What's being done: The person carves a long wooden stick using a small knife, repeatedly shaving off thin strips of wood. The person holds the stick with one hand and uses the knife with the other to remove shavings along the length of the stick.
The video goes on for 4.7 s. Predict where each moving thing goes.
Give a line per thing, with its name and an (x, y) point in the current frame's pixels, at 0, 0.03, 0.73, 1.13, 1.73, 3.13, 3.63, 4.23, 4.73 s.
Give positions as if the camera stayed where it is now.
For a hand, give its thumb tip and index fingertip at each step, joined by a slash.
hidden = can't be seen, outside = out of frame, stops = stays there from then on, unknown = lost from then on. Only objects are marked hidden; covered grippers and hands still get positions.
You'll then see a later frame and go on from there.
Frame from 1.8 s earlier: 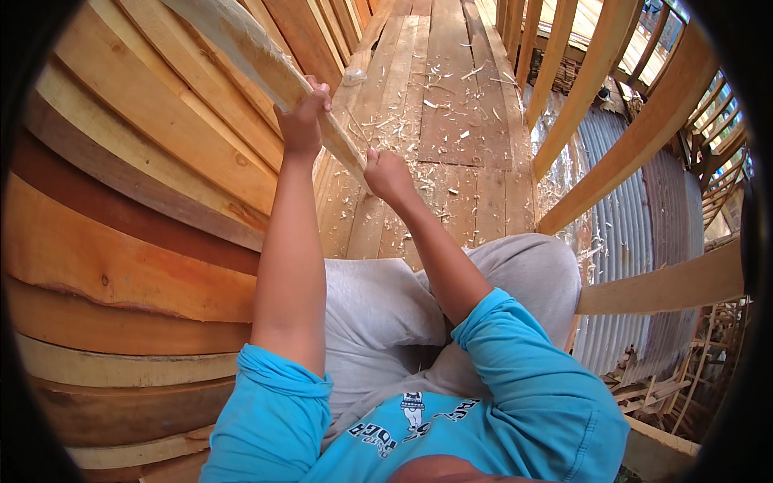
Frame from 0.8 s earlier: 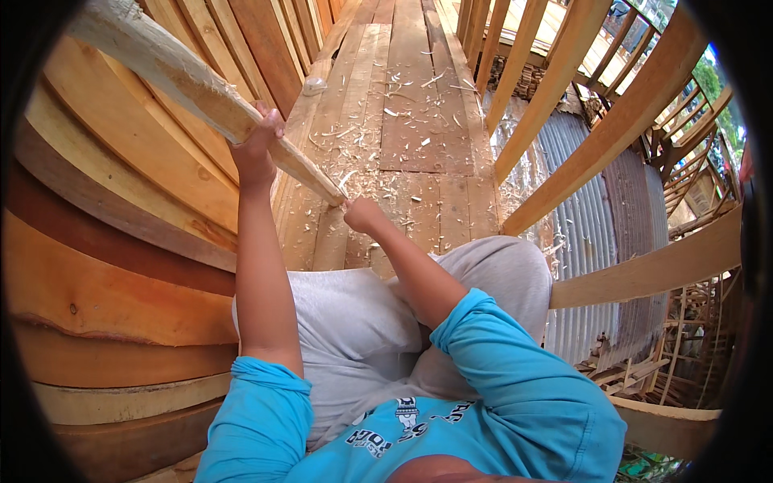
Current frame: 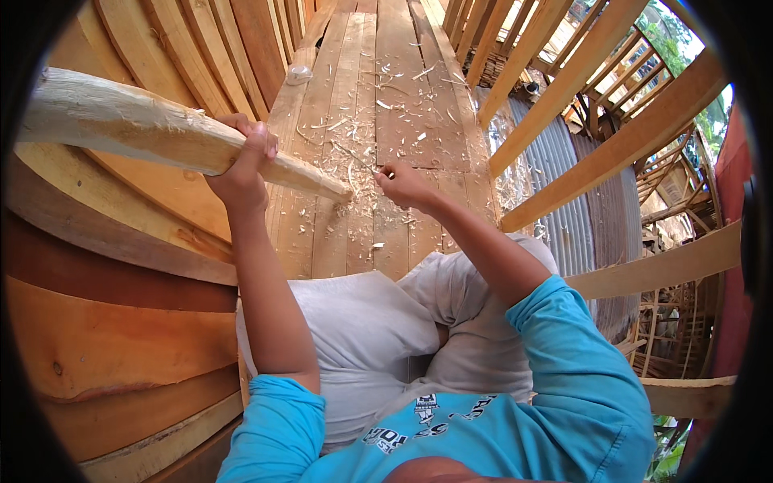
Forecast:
long wooden stick: (199, 142) (200, 145) (195, 164) (204, 162) (232, 142) (260, 119) (255, 120) (250, 128) (244, 128)
small knife: (370, 168) (375, 174) (377, 172) (342, 167) (337, 168) (335, 175) (349, 186) (338, 186) (343, 186)
left hand: (259, 126)/(241, 125) (262, 125)/(244, 124) (238, 136)/(222, 138) (247, 141)/(231, 143) (250, 127)/(230, 99) (220, 131)/(275, 103) (204, 145)/(270, 109) (190, 161)/(269, 119) (182, 156)/(255, 115)
right hand: (379, 178)/(384, 184) (385, 180)/(390, 183) (394, 189)/(397, 180) (352, 181)/(356, 180) (348, 180)/(350, 180) (348, 184)/(349, 205) (350, 188)/(364, 206) (349, 195)/(368, 206) (348, 191)/(356, 210)

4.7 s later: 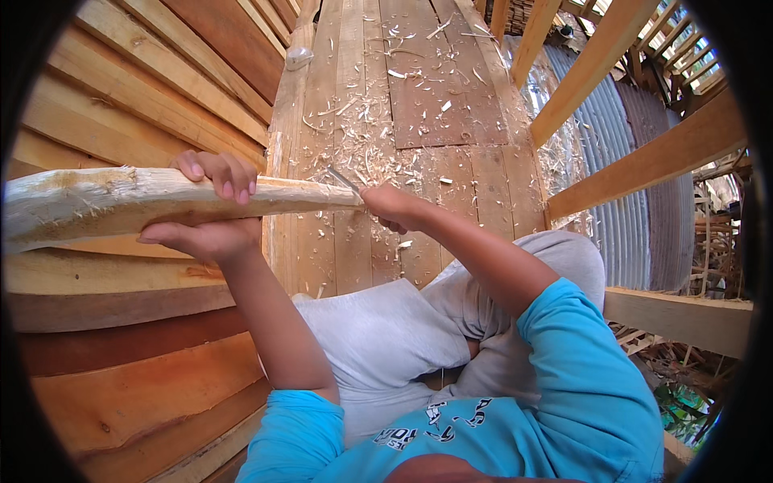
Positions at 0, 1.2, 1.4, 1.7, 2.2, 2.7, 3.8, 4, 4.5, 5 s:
small knife: (351, 186) (333, 184) (327, 183) (327, 184) (327, 183) (325, 178) (325, 179) (322, 178) (358, 183) (319, 180)
left hand: (132, 257)/(192, 174) (138, 253)/(199, 172) (140, 263)/(200, 178) (141, 265)/(204, 176) (142, 257)/(205, 174) (150, 264)/(216, 171) (153, 246)/(217, 167) (152, 253)/(214, 171) (158, 244)/(226, 161) (144, 241)/(203, 162)
right hand: (358, 191)/(370, 211) (351, 188)/(361, 214) (345, 189)/(359, 219) (347, 188)/(360, 215) (349, 188)/(362, 217) (349, 186)/(361, 215) (346, 182)/(361, 210) (342, 186)/(354, 213) (356, 187)/(369, 210) (342, 190)/(354, 218)

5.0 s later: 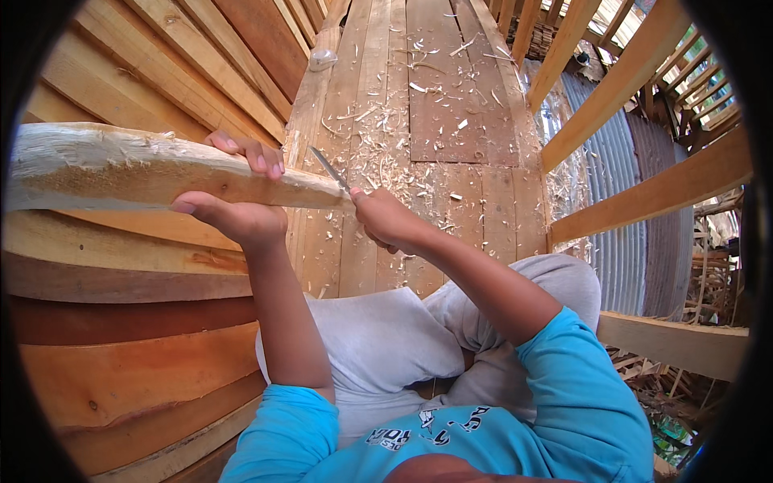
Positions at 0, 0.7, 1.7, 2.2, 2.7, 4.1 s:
small knife: (339, 180) (354, 186) (341, 179) (347, 186) (328, 172) (346, 178)

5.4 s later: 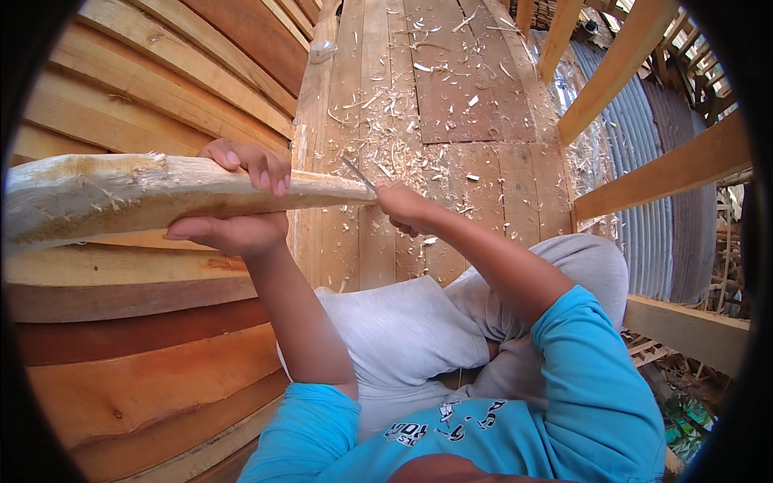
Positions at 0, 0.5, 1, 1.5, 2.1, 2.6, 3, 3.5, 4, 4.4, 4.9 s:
long wooden stick: (203, 190) (197, 190) (199, 190) (198, 199) (197, 192) (201, 183) (196, 198) (195, 192) (201, 190) (195, 203) (193, 203)
small knife: (367, 182) (366, 182) (366, 184) (320, 176) (337, 178) (357, 177) (329, 176) (340, 178) (354, 177) (331, 177) (328, 178)
left hand: (160, 259)/(229, 164) (154, 253)/(218, 166) (155, 256)/(221, 163) (152, 255)/(215, 170) (154, 248)/(215, 164) (153, 246)/(218, 159) (154, 257)/(213, 171) (155, 257)/(215, 167) (157, 255)/(221, 168) (156, 266)/(216, 177) (156, 265)/(216, 175)
right hand: (372, 180)/(381, 209) (372, 187)/(385, 213) (372, 188)/(382, 213) (347, 183)/(362, 218) (355, 187)/(367, 218) (360, 181)/(374, 211) (350, 187)/(365, 215) stops

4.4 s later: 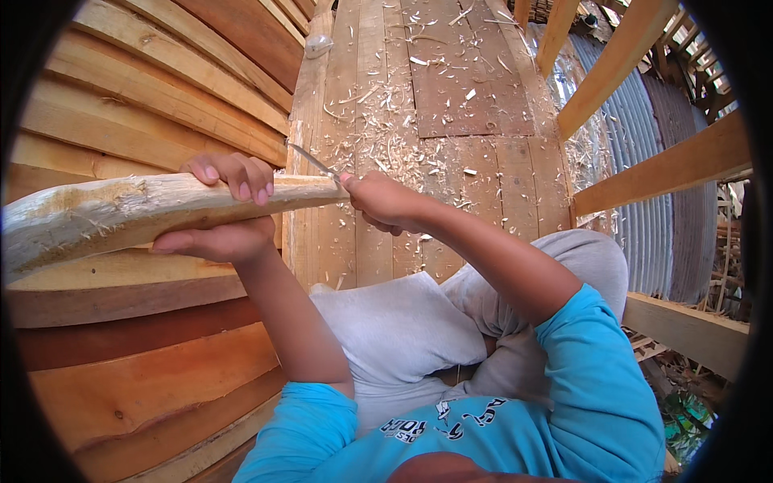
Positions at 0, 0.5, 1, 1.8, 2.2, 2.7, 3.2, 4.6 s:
long wooden stick: (187, 202) (186, 201) (185, 194) (190, 196) (188, 195) (189, 179) (185, 189) (184, 185)
small knife: (329, 170) (326, 171) (339, 171) (312, 163) (301, 167) (367, 174) (315, 169) (350, 176)
left hand: (150, 266)/(208, 174) (150, 265)/(209, 172) (148, 255)/(209, 168) (157, 263)/(216, 171) (150, 255)/(209, 167) (144, 239)/(204, 149) (147, 245)/(202, 156) (144, 245)/(199, 155)
right hand: (350, 175)/(370, 207) (351, 177)/(367, 211) (355, 182)/(362, 212) (342, 175)/(350, 210) (331, 173)/(352, 212) (367, 176)/(373, 205) (346, 179)/(361, 212) (358, 179)/(368, 206)

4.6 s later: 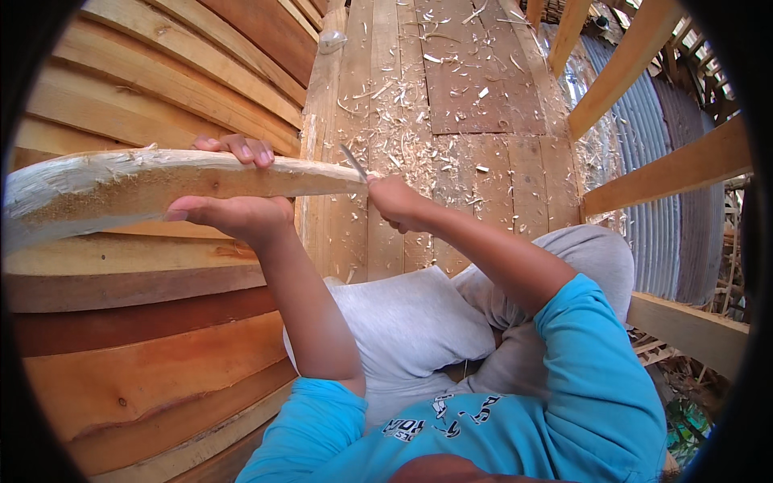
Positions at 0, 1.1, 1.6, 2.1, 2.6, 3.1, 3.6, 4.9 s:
long wooden stick: (198, 175) (191, 189) (191, 184) (193, 189) (193, 197) (194, 192) (184, 193) hidden
small knife: (360, 171) (319, 163) (357, 179) (326, 168) (325, 178) (377, 178) (334, 172) (365, 178)
left hand: (158, 233)/(213, 147) (157, 241)/(207, 161) (157, 236)/(206, 154) (157, 248)/(207, 161) (155, 250)/(203, 162) (158, 249)/(209, 160) (154, 242)/(200, 161) unknown
right hand: (368, 175)/(377, 202) (346, 185)/(355, 194) (360, 193)/(373, 209) (338, 181)/(352, 204) (343, 179)/(359, 201) (370, 187)/(382, 200) (347, 186)/(362, 201) (378, 186)/(394, 200)

